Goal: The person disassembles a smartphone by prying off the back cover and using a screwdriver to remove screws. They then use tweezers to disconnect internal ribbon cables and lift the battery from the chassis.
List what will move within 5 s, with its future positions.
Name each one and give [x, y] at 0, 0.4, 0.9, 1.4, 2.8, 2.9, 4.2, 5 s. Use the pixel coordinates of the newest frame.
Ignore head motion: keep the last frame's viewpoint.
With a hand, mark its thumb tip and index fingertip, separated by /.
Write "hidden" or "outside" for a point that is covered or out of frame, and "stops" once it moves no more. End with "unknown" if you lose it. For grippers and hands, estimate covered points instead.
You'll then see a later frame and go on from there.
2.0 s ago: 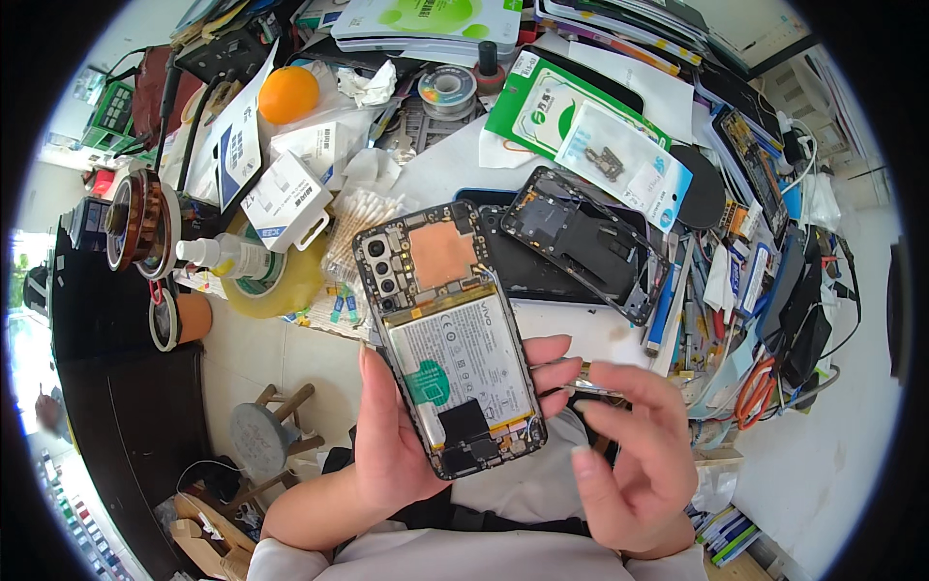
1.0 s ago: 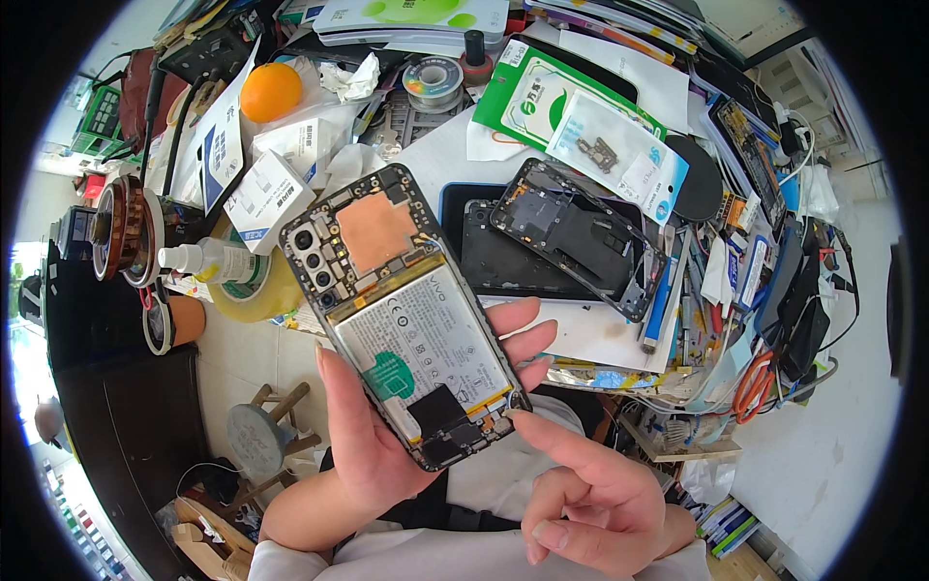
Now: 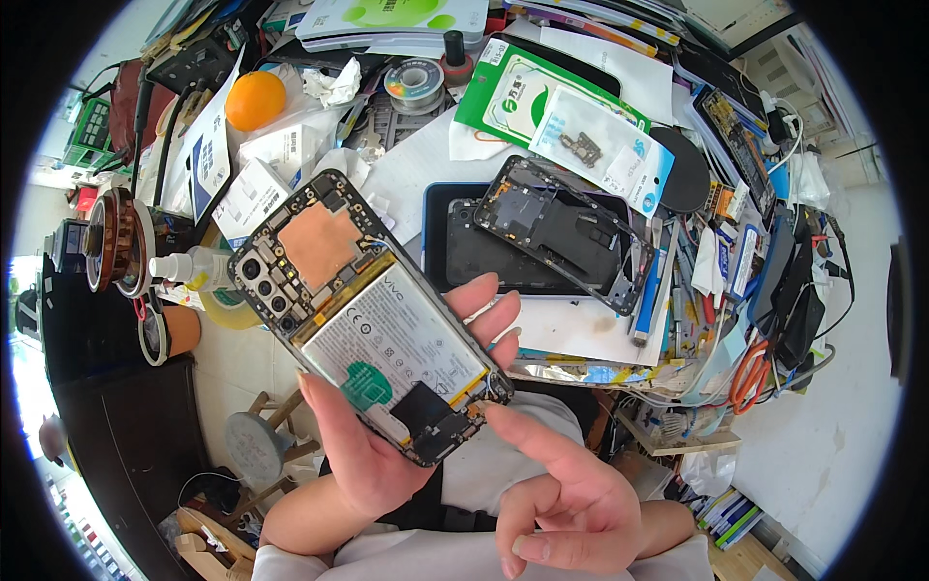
opened smartphone with exposed battery: [373, 320] [377, 322] [382, 325] [387, 327] [410, 313] [407, 313] [483, 324] [429, 320]
metal tweezers: [663, 290] [663, 290] [663, 290] [663, 290] [704, 313] [706, 319] [493, 502] [658, 543]
small black speaker module with film tab: [434, 430] [433, 429] [433, 429] [432, 428] [457, 423] [456, 423] hidden [455, 432]
right hand: [522, 544]/[492, 409] [507, 557]/[483, 420] [501, 567]/[473, 414] [515, 522]/[500, 470] [695, 330]/[703, 318] [699, 336]/[708, 319] [483, 462]/[467, 449] [577, 536]/[602, 494]

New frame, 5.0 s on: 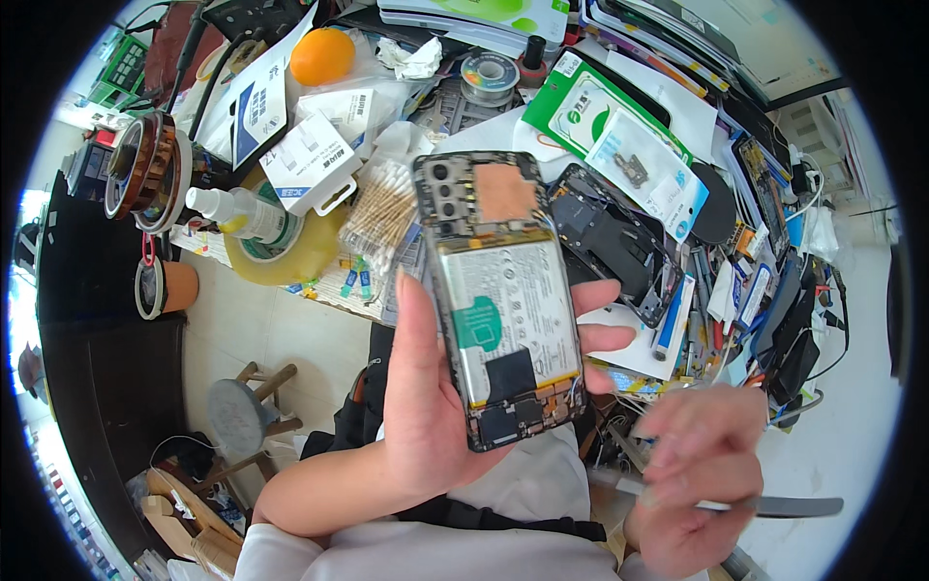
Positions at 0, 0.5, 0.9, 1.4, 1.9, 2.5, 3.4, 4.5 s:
opened smartphone with exposed battery: [501, 298] [482, 285] [491, 289] [518, 296] [532, 302] [530, 306] [503, 298] [492, 292]
metal tweezers: [718, 501] [573, 506] [607, 496] [649, 490] [680, 479] [682, 479] [653, 497] [663, 484]
small black speaker module with film tab: [511, 411] [500, 391] [502, 397] [512, 414] [514, 418] [510, 418] [493, 408] [499, 407]
left hand: [376, 266]/[570, 241] [365, 260]/[531, 215] [368, 260]/[544, 223] [388, 262]/[580, 249] [408, 259]/[596, 264] [406, 260]/[591, 257] [391, 261]/[550, 229] [368, 268]/[540, 223]
right hand: [625, 514]/[659, 469] [559, 541]/[587, 517] [584, 523]/[598, 498] [606, 513]/[616, 495] [602, 511]/[611, 498] [613, 504]/[624, 492] [586, 519]/[596, 502] [561, 518]/[583, 498]

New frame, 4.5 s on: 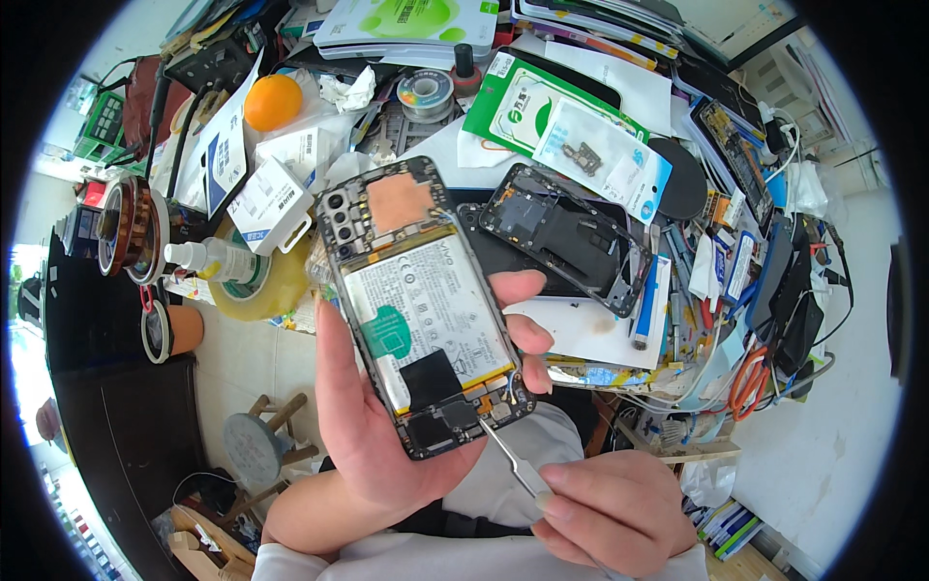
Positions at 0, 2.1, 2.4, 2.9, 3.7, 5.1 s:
opened smartphone with exposed battery: [422, 306] [410, 316] [413, 314] [437, 320] [438, 319] [353, 325]
metal tweezers: [546, 497] [516, 495] [515, 488] [587, 424] hidden [525, 358]
small black speaker module with film tab: [441, 415] [414, 426] [406, 422] [399, 406] [413, 392] [479, 218]
left hand: [307, 299]/[464, 231] [289, 311]/[465, 270] [304, 303]/[471, 276] [341, 328]/[500, 303] [353, 314]/[481, 295] [266, 335]/[391, 286]
right hand: [525, 522]/[537, 503] [506, 514]/[510, 499] [508, 505]/[508, 489] [585, 447]/[559, 411] [517, 421]/[517, 370] [507, 246]/[505, 217]

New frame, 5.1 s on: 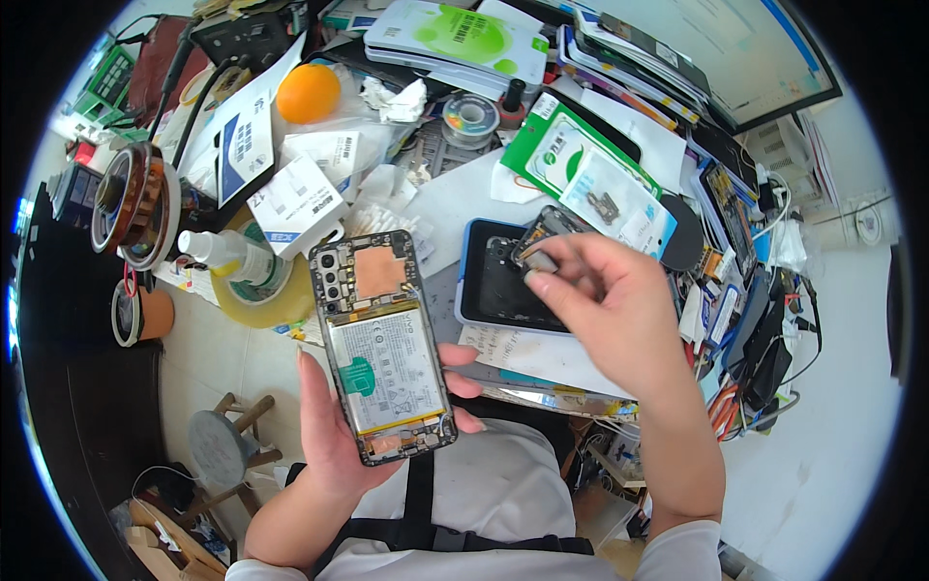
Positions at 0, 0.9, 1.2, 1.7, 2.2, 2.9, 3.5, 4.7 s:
opened smartphone with exposed battery: [383, 346] [404, 339] [453, 332] [503, 326] [503, 327] [500, 329] [501, 343] [503, 353]
metal tweezers: [544, 388] [616, 310] [626, 425] [650, 492] [619, 504] [631, 495] [581, 521] [560, 518]
small black speaker module with film tab: [537, 261] [479, 260] hidden hidden hidden hidden hidden hidden
left hand: [287, 347]/[424, 310] [292, 332]/[459, 295] [340, 317]/[505, 298] [397, 320]/[562, 311] [410, 334]/[562, 321] [417, 341]/[557, 321] [423, 366]/[554, 324] [445, 353]/[563, 339]
right hand: [538, 284]/[538, 256] [575, 313]/[572, 286] [607, 432]/[612, 399] [603, 513]/[569, 440] [572, 522]/[553, 437] [586, 524]/[580, 441] [568, 452]/[565, 428] [556, 452]/[551, 432]

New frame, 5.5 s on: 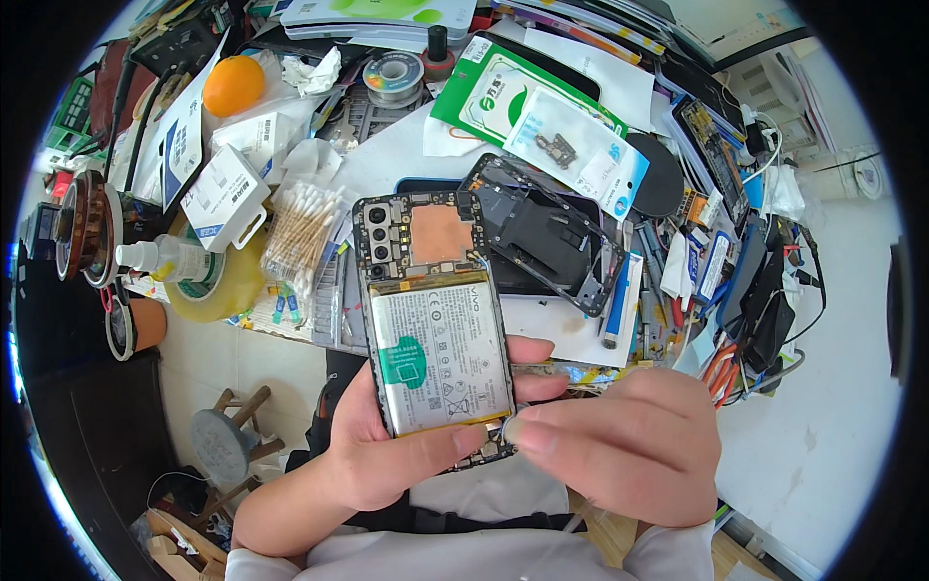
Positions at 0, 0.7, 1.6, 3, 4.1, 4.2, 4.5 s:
opened smartphone with exposed battery: [433, 331] [431, 320] [434, 322] [415, 312] [399, 307] [397, 307] [412, 311]
metal tweezers: [576, 520] [512, 513] [557, 482] [606, 478] [597, 465] [597, 467] [590, 455]
left hand: [474, 431]/[505, 320] [477, 409]/[501, 311] [476, 423]/[496, 318] [474, 417]/[494, 322] [467, 411]/[480, 314] stops
right hand: [543, 435]/[524, 422] [533, 435]/[500, 421] [516, 412]/[517, 389] [632, 506]/[607, 470] [619, 470]/[586, 447] [613, 476]/[582, 451] [611, 460]/[573, 436]

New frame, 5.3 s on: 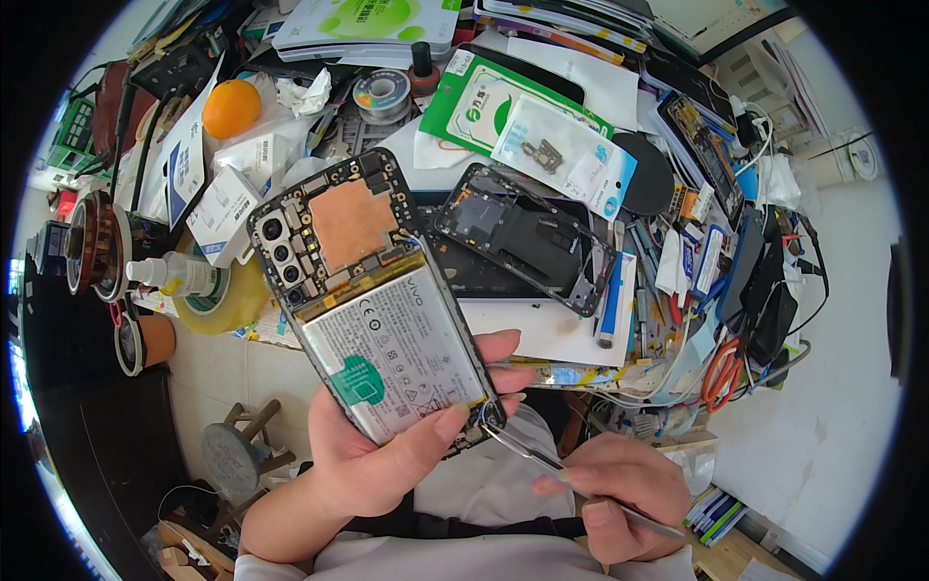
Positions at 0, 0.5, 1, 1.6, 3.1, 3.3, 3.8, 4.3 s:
opened smartphone with exposed battery: [377, 306] [396, 320] [402, 319] [402, 325] [415, 329] [413, 328] [401, 324] [378, 312]
metal tweezers: [584, 487] [600, 447] [605, 461] [608, 451] [588, 435] [594, 440] [574, 467] [550, 498]
left hand: [451, 415]/[456, 314] [454, 425]/[473, 324] [464, 427]/[478, 324] [461, 436]/[481, 335] [464, 427]/[481, 330] [459, 423]/[476, 327] [458, 382]/[452, 299] [462, 381]/[441, 291]
right hand: [588, 510]/[570, 470] [635, 436]/[584, 433] [630, 460]/[590, 448] [633, 445]/[582, 440] [628, 418]/[587, 414] [636, 427]/[586, 429] [564, 450]/[570, 410] [523, 396]/[526, 358]

